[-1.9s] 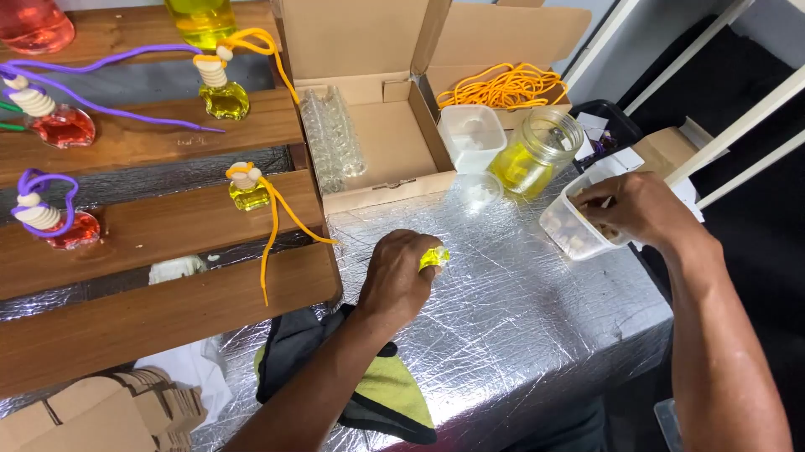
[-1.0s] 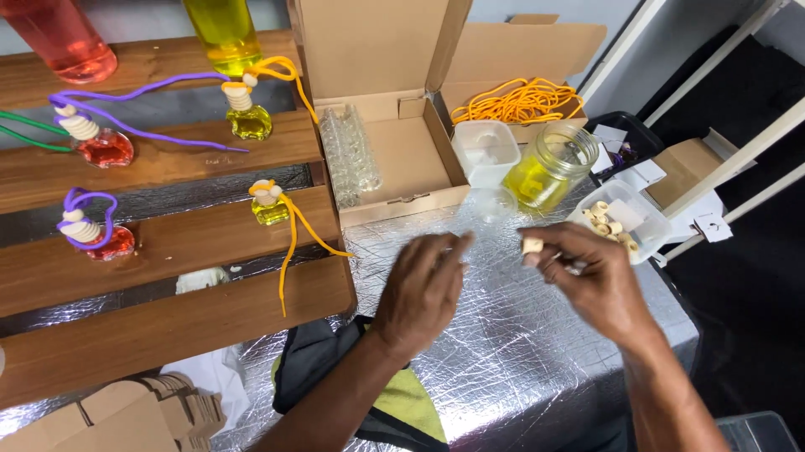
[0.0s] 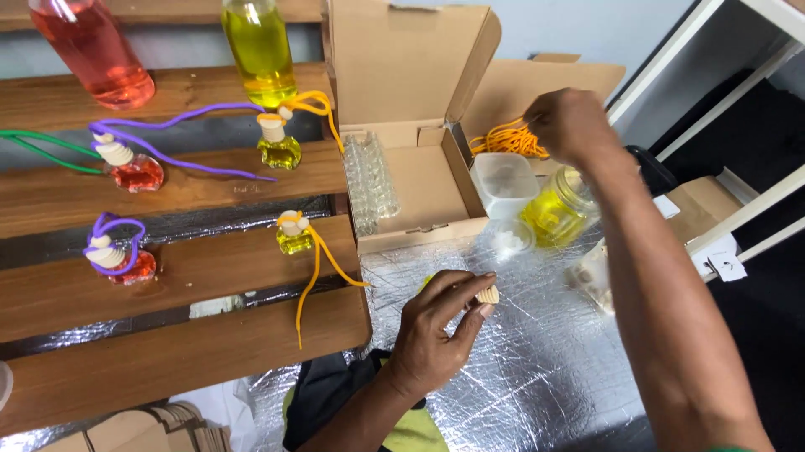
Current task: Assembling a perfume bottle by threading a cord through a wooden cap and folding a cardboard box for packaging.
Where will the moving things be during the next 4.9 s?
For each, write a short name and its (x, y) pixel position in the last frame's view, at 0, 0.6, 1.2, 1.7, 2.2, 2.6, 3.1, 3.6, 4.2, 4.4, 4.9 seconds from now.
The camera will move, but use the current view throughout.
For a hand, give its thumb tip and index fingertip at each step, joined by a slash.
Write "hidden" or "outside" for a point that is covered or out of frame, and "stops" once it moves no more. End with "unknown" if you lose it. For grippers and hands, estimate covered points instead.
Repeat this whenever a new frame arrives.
ribbed wooden cap: (487, 295) (473, 291) (480, 293) (487, 298) (482, 293) (485, 298) (486, 302) (489, 308) (490, 319) (491, 324) (496, 319)
orange cord: hidden hidden (582, 86) (568, 376) (557, 415) (555, 414) (548, 341) (544, 340) (553, 311) (553, 312) (546, 428)
left hand: (486, 306)/(492, 275) (475, 299)/(480, 273) (483, 305)/(487, 280) (487, 312)/(492, 286) (481, 303)/(486, 279) (487, 310)/(490, 285) (488, 316)/(490, 291) (488, 323)/(492, 299) (493, 337)/(491, 308) (496, 342)/(495, 314) (493, 331)/(498, 310)
right hand: (546, 120)/(525, 120) (495, 135)/(494, 138) (578, 51)/(582, 64) (571, 331)/(549, 314) (505, 336)/(494, 321) (527, 331)/(515, 324) (521, 327)/(520, 319) (521, 322)/(518, 328) (505, 330)/(504, 323) (508, 329)/(504, 326) (510, 319)/(502, 320)

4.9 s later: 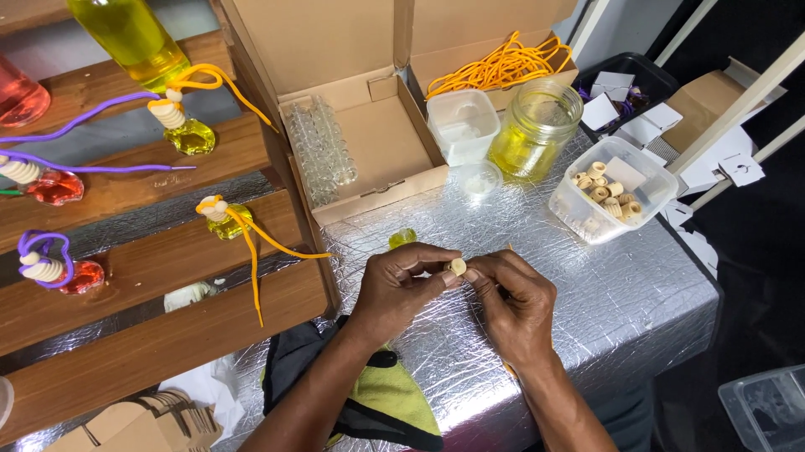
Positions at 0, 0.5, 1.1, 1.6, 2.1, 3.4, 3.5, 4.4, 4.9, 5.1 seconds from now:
orange cord: (508, 367) (496, 279) (505, 281) (494, 285) (494, 286) (526, 271) (523, 268) (489, 285) stops
left hand: (455, 279)/(459, 257) (454, 275)/(457, 249) (459, 283)/(462, 254) (463, 286)/(456, 252) (452, 271)/(455, 251) (448, 272)/(442, 248) (449, 273)/(442, 246) (458, 281)/(450, 259) (458, 280)/(453, 257) (458, 278)/(456, 255)
right hand: (466, 265)/(458, 266) (468, 265)/(467, 269) (484, 269)/(480, 274) (469, 276)/(466, 279) (473, 275)/(469, 281) (461, 275)/(453, 262) (460, 275)/(454, 261) (469, 279)/(463, 281) (468, 275)/(461, 274) (468, 276)/(461, 273)

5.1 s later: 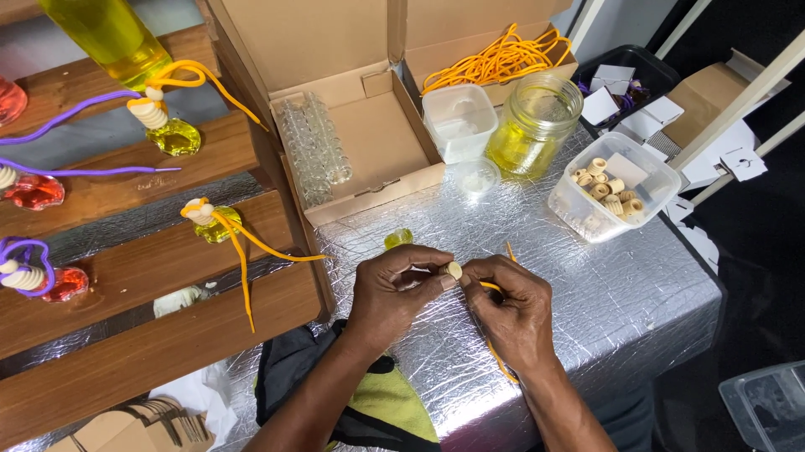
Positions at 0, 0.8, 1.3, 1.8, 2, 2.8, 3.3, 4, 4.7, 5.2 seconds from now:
ribbed wooden cap: (453, 270) (455, 277) (453, 276) (455, 269) (457, 271) (544, 247) (653, 206) (460, 285) (438, 263) (415, 248)
orange cord: (492, 286) (495, 292) (493, 291) (484, 285) (482, 282) (518, 252) (600, 229) (486, 313) (468, 262) (448, 278)
left hand: (455, 281)/(452, 257) (455, 291)/(450, 260) (455, 287)/(449, 264) (445, 273)/(445, 263) (443, 273)/(444, 271) (440, 281)/(437, 278) (447, 289)/(444, 292) (469, 293)/(471, 267) (447, 272)/(445, 263) (422, 250)/(421, 248)
right hand: (465, 279)/(457, 275) (463, 281)/(461, 281) (462, 285)/(458, 272) (455, 283)/(456, 262) (453, 285)/(456, 266) (538, 247)/(536, 239) (653, 200)/(652, 206) (479, 294)/(460, 274) (456, 311)/(453, 309) (493, 308)/(488, 305)

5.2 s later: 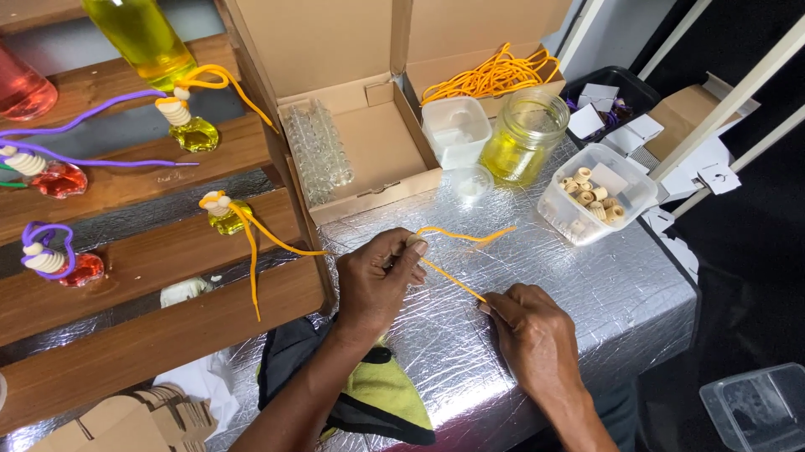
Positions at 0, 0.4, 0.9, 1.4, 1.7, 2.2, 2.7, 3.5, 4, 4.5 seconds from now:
ribbed wooden cap: (415, 244) (424, 250) (422, 248) (402, 237) (398, 234) (399, 235) (463, 298) (407, 227) (396, 224) (409, 229)
orange cord: (445, 274) (463, 261) (460, 248) (469, 256) (466, 262) (463, 260) (525, 263) (443, 264) (426, 256) (429, 259)
left hand: (421, 245)/(420, 244) (432, 252)/(429, 252) (429, 249)/(425, 251) (407, 234)/(405, 243) (403, 231)/(401, 237) (403, 234)/(403, 237) (471, 304)/(470, 290) (401, 255)/(401, 236) (400, 244)/(399, 227) (408, 251)/(410, 235)
right hand: (487, 303)/(482, 300) (498, 270)/(491, 249) (494, 253)/(488, 244) (506, 272)/(501, 277) (506, 280)/(497, 285) (513, 279)/(499, 279) (468, 308)/(451, 274) (408, 238)/(396, 223) (402, 227)/(382, 226) (403, 235)/(407, 228)

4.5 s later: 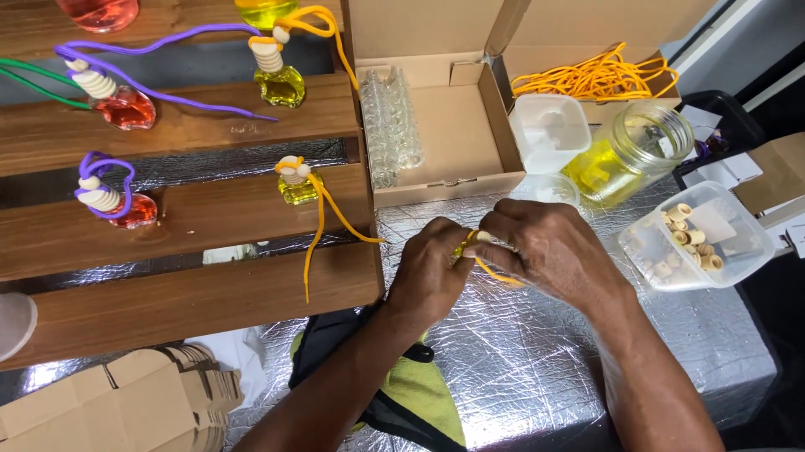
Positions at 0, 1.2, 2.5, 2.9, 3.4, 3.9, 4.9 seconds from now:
orange cord: (498, 275) (515, 246) (516, 281) (505, 293) (480, 293) (481, 268) (474, 279)
right hand: (474, 243)/(478, 235) (508, 259)/(505, 254) (501, 234)/(497, 232) (487, 240)/(482, 234) (498, 248)/(478, 236) (494, 245)/(477, 236) (488, 248)/(479, 239)

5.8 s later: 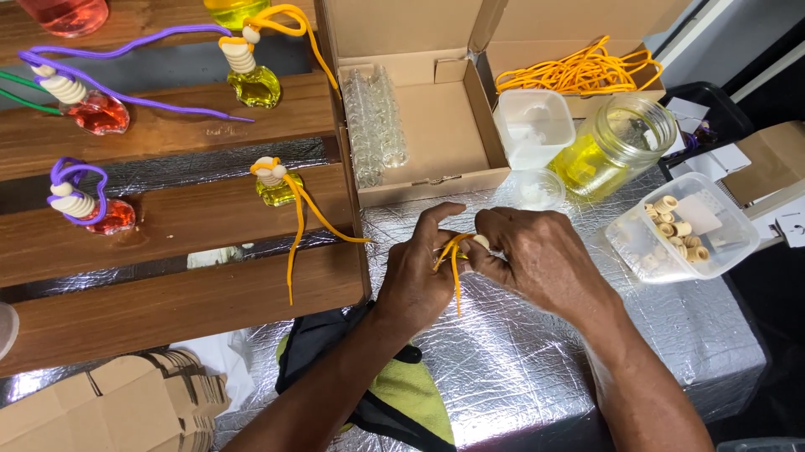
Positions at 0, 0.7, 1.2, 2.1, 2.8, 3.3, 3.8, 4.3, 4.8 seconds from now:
small glass perfume bottle with yellow liquid: (460, 252) (465, 254) (468, 269) (468, 254) (425, 228) hidden hidden hidden hidden
ribbed wooden cap: (479, 244) (488, 251) (488, 275) (489, 253) (436, 218) hidden hidden hidden hidden
orange cord: (454, 257) (462, 256) (465, 256) (524, 231) (521, 199) (486, 222) (480, 248) (465, 238) (472, 248)
left hand: (458, 263)/(460, 209) (472, 271)/(428, 179) (477, 281)/(449, 188) (482, 267)/(482, 244) (437, 235)/(422, 221) (441, 254)/(453, 199) (479, 259)/(490, 242) (467, 245)/(469, 225) (458, 235)/(461, 224)
right hand: (463, 237)/(488, 252) (475, 274)/(459, 226) (473, 259)/(471, 254) (540, 197)/(523, 192) (580, 164)/(589, 144) (520, 225)/(526, 220) (488, 237)/(500, 241) (478, 241)/(468, 234) (497, 229)/(489, 235)

